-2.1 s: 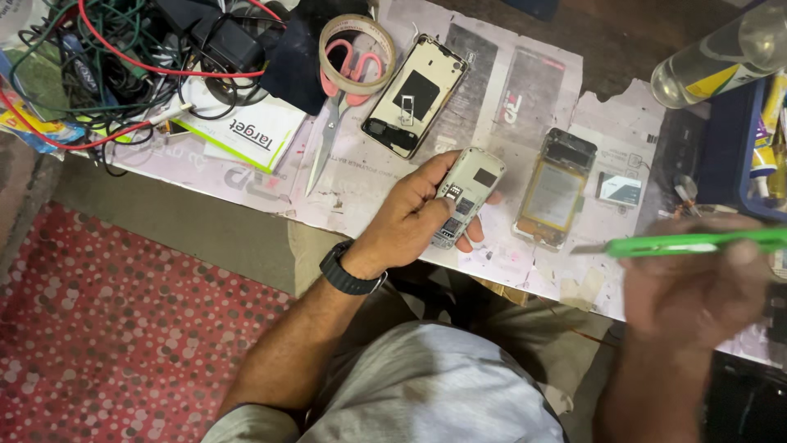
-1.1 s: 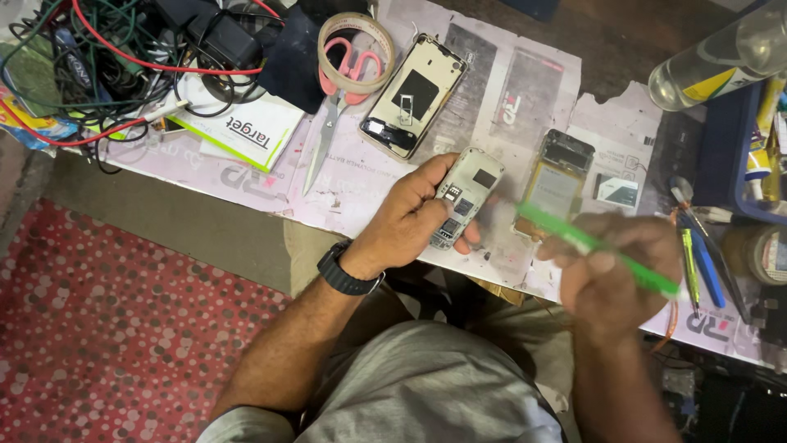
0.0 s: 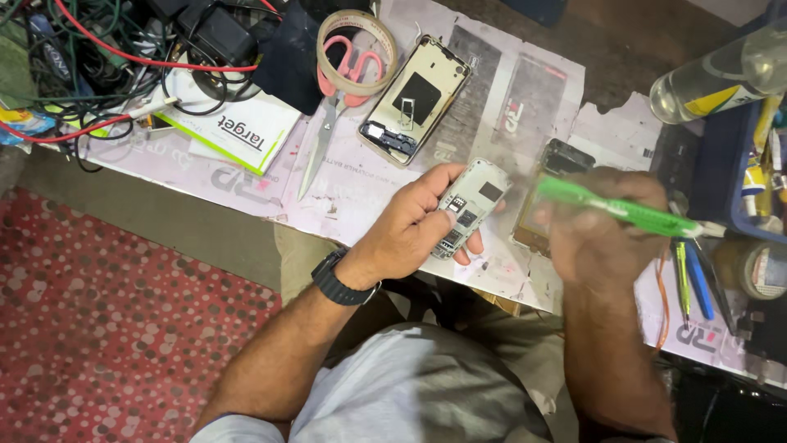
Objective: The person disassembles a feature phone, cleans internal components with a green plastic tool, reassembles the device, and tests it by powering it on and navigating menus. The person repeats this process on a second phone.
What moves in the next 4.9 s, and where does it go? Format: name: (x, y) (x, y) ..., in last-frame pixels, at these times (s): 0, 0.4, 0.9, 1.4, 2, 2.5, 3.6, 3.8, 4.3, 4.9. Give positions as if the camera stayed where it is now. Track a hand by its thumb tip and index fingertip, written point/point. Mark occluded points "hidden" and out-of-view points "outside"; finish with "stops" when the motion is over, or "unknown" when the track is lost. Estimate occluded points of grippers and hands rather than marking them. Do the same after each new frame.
green plastic cutter knife: (617, 208) (571, 267) (560, 267) (558, 268) (565, 260) (566, 256) (556, 266) stops
left hand: (452, 215)/(487, 176) (451, 216)/(482, 165) (450, 216)/(480, 170) (452, 216)/(485, 176) (449, 213)/(482, 183) (451, 211)/(479, 193) (451, 213)/(480, 196) (448, 213)/(478, 195) (448, 215)/(480, 192) (447, 217)/(478, 187)
right hand: (591, 215)/(604, 189) (515, 240)/(520, 220) (491, 227)/(494, 213) (492, 230)/(499, 218) (500, 221)/(504, 206) (500, 220)/(502, 203) (492, 226)/(491, 215) (488, 225)/(488, 212) (486, 226)/(490, 215) (488, 221)/(495, 210)

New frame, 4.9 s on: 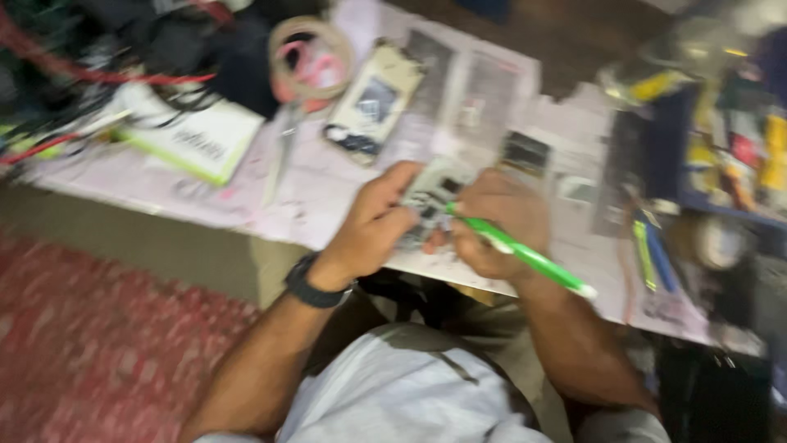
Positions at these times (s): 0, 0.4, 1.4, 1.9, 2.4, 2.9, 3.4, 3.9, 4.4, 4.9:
black keypad phone with grey open back: (433, 199) (427, 205) (423, 191) (418, 192) (401, 171) (403, 173) (417, 179) stops
green plastic cutter knife: (519, 251) (625, 249) stops
small white and green phone battery: (575, 190) (575, 190) (421, 213) (409, 213) hidden hidden hidden hidden hidden hidden
left hand: (414, 216)/(442, 184) (422, 208)/(443, 172) (391, 172)/(439, 153) (405, 176)/(442, 157) (386, 160)/(404, 132) (410, 181)/(396, 152) (413, 193)/(412, 160) stops
right hand: (453, 216)/(457, 204) (610, 203)/(628, 186) (432, 218)/(433, 192) (417, 210)/(430, 191) (402, 210)/(414, 180) (426, 206)/(426, 193) (439, 203)/(441, 197) stops

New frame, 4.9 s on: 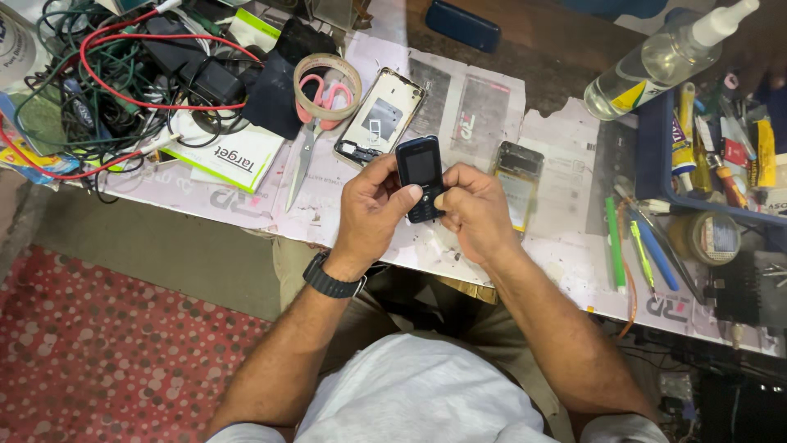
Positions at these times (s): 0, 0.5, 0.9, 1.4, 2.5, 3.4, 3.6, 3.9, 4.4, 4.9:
right hand: (442, 198)/(444, 194) (441, 198)/(444, 193) (440, 199)/(442, 195) (440, 200)/(442, 196) (438, 203)/(434, 193) (431, 196)/(425, 193) stops

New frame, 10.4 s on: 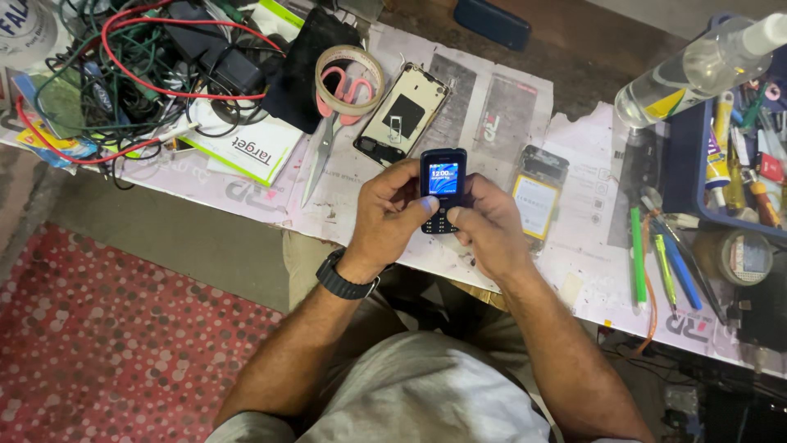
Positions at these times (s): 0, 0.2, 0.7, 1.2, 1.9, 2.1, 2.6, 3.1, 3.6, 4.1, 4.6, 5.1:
black keypad phone with grey open back: (441, 191) (441, 191) (441, 191) (441, 192) (441, 194) (440, 195) (429, 172) (428, 184) (441, 186) (418, 173) stops
small white and green phone battery: hidden hidden hidden hidden hidden hidden (433, 187) (412, 200) (426, 207) (487, 163) (479, 167) (480, 165)
left hand: (433, 204)/(440, 173) (433, 203)/(440, 171) (435, 206)/(439, 174) (433, 206)/(438, 175) (432, 206)/(439, 174) (433, 205)/(438, 169) (414, 181)/(441, 160) (409, 184)/(429, 184) (415, 182)/(434, 181) (401, 171)/(430, 167) (399, 180)/(432, 175) (392, 173)/(429, 174)
right hand: (454, 212)/(448, 200) (452, 213)/(448, 200) (453, 213)/(447, 202) (452, 213)/(445, 201) (451, 216)/(446, 205) (450, 215)/(446, 205) (427, 217)/(437, 184) (445, 208)/(455, 185) (441, 229)/(465, 214) (523, 161)/(525, 150) (494, 158)/(501, 144) (502, 91)/(501, 86)

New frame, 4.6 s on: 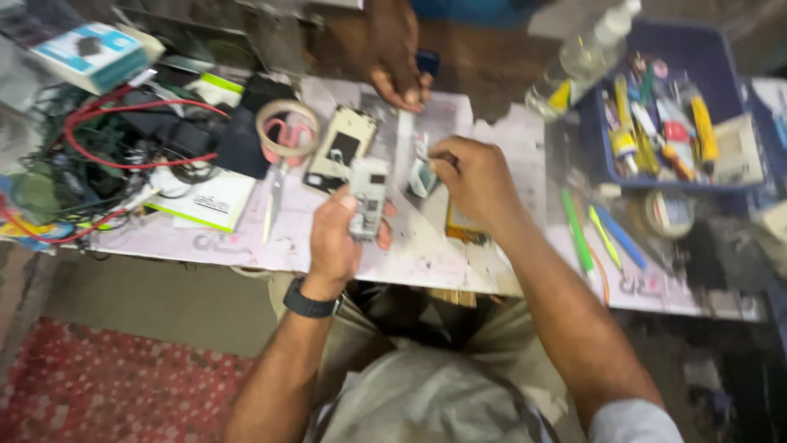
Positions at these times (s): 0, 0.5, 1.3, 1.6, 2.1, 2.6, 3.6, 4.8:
green plastic cutter knife: (578, 234) (578, 234) (578, 234) (578, 234) (565, 197) (553, 212) (483, 221) (454, 211)
tiny red and white SIM card: hidden (409, 104) (409, 190) (410, 218) (410, 218) (410, 218) hidden hidden
right hand: (428, 165)/(431, 152) (418, 109)/(414, 105) (419, 226)/(408, 221) (490, 227)/(480, 220) (570, 221)/(588, 202) (557, 231)/(571, 222) (441, 217)/(436, 195) (406, 209)/(397, 196)

